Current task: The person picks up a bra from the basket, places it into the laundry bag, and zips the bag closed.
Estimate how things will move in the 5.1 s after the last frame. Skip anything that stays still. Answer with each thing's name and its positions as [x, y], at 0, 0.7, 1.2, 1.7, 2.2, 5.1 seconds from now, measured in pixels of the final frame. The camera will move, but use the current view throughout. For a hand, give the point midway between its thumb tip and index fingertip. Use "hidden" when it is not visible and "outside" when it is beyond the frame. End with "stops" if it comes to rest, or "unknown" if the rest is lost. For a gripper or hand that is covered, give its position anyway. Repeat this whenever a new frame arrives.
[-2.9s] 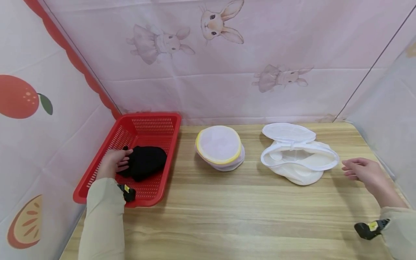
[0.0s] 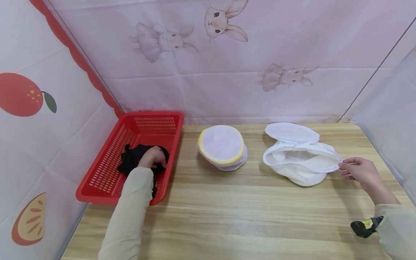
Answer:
black bra: [138, 158] [133, 158] [130, 157] [130, 158] [129, 159] hidden
left hand: [163, 162] [158, 152] [159, 155] [164, 157] [159, 160] unknown

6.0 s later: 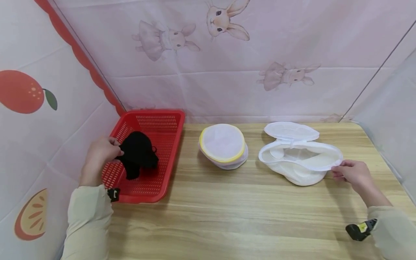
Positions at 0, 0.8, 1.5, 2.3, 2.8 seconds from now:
black bra: [138, 152] [135, 141] [141, 122] [180, 103] [213, 100]
left hand: [119, 151] [114, 143] [121, 122] [157, 105] [187, 103]
right hand: [327, 169] [335, 145] stops

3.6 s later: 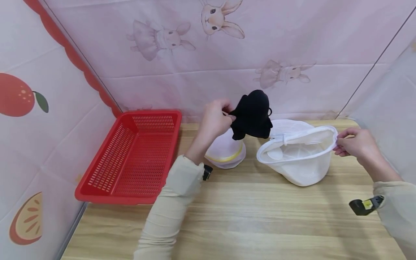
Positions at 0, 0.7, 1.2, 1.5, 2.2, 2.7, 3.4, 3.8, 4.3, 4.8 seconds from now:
black bra: hidden [284, 122] [304, 128] [300, 133] [293, 144] [289, 152] [291, 149] [290, 146] [291, 149] [289, 153]

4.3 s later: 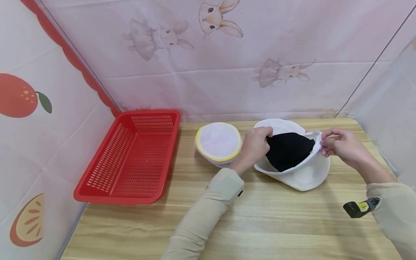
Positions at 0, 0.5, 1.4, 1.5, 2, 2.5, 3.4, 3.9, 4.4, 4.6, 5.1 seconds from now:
black bra: [288, 150] [287, 154] [291, 160] [290, 159] [300, 153] [300, 153] [300, 153] [300, 153] [299, 161] stops
white mesh laundry bag: [296, 162] [299, 160] [299, 163] [297, 164] [294, 161] [296, 162] [294, 159] [293, 159] [291, 159] stops
left hand: [263, 139] [273, 141] [295, 144] [296, 144] [267, 140] [252, 157] [264, 141] [264, 140] [267, 140] [268, 139] [271, 140]
right hand: [316, 142] [312, 135] [304, 145] [304, 147] [314, 146] [323, 147] [330, 154] [329, 148] [317, 153] [314, 155] [307, 154]

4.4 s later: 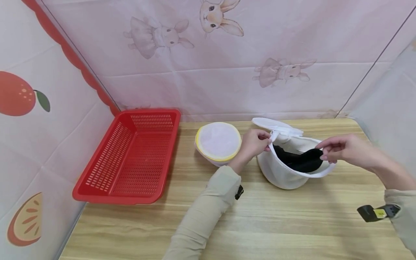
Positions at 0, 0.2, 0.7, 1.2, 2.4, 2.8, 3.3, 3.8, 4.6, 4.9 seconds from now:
black bra: [300, 160] [299, 161] [298, 159] [293, 162] [289, 159] [284, 166] [281, 168] [281, 169] [280, 167] [280, 164]
white mesh laundry bag: [292, 159] [290, 158] [290, 157] [289, 157] [287, 159] [284, 160] [283, 161] [280, 161] stops
left hand: [268, 140] [268, 139] [272, 139] [273, 142] [266, 140] [267, 142] [265, 141] [260, 137] [258, 150] [256, 154]
right hand: [318, 153] [315, 154] [308, 154] [300, 155] [301, 151] [292, 157] [288, 159] [291, 163] [290, 162] [290, 158]

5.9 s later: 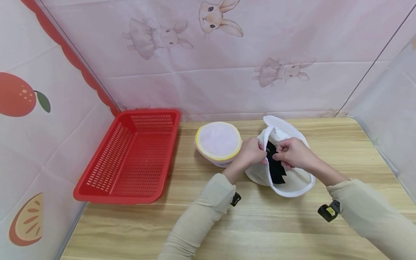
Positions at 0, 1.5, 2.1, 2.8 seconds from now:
right hand: [274, 158] [279, 149] [302, 153] [303, 155]

